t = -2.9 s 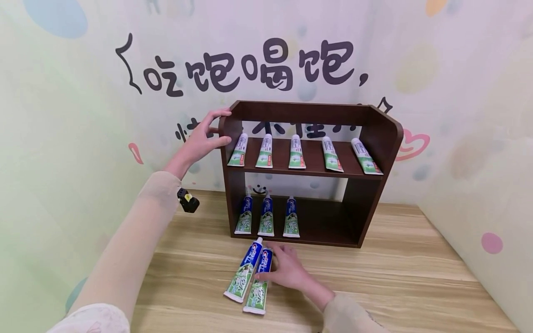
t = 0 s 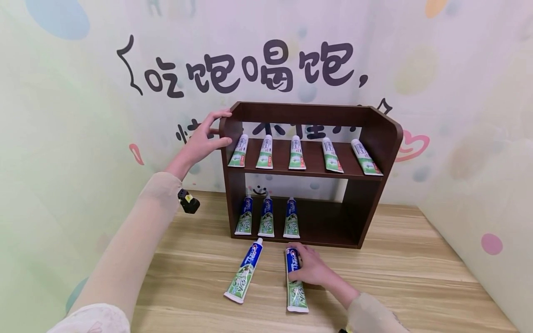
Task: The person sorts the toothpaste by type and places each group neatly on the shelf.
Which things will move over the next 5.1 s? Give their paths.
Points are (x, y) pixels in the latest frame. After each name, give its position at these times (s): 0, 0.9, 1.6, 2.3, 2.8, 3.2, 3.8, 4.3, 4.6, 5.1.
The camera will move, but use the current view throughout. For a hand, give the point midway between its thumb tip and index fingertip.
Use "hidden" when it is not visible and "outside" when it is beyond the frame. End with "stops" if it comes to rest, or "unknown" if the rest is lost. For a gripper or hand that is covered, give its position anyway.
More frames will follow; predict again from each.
blue and green toothpaste tube: (295, 279) (309, 280) (310, 280) (310, 279) (311, 274) (313, 266) (312, 256) (317, 240) (318, 235) (317, 224)
right hand: (288, 261) (300, 262) (301, 262) (298, 259) (299, 257) (303, 251) (310, 243) (320, 230) (322, 226) (319, 215)

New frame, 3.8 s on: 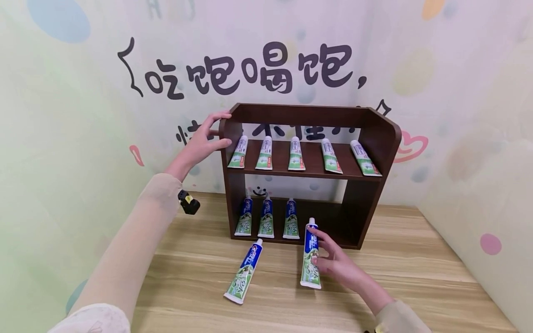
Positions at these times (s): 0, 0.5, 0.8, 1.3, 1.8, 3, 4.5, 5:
blue and green toothpaste tube: (311, 256) (317, 241) (318, 235) (317, 225) (317, 214) (317, 218) stops
right hand: (310, 244) (320, 231) (321, 227) (319, 216) (320, 204) (318, 212) (316, 221) (316, 221)

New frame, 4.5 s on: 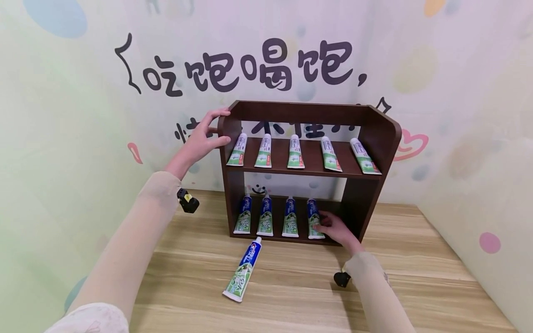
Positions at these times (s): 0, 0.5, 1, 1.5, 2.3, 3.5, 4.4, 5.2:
blue and green toothpaste tube: (243, 271) (243, 271) (243, 271) (243, 271) (243, 271) (243, 271) (246, 274) (259, 276)
right hand: (315, 219) (315, 220) (316, 220) (316, 219) (300, 211) (257, 234) (245, 253) (252, 257)

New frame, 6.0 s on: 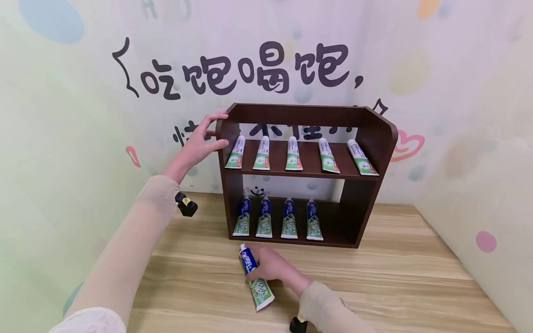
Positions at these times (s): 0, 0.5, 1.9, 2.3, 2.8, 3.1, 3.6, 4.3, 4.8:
blue and green toothpaste tube: (256, 278) (259, 268) (268, 245) (276, 238) (288, 229) (296, 225) (312, 217) (331, 214) (335, 218)
right hand: (246, 261) (253, 258) (267, 241) (276, 233) (289, 229) (296, 226) (313, 219) (333, 218) (337, 224)

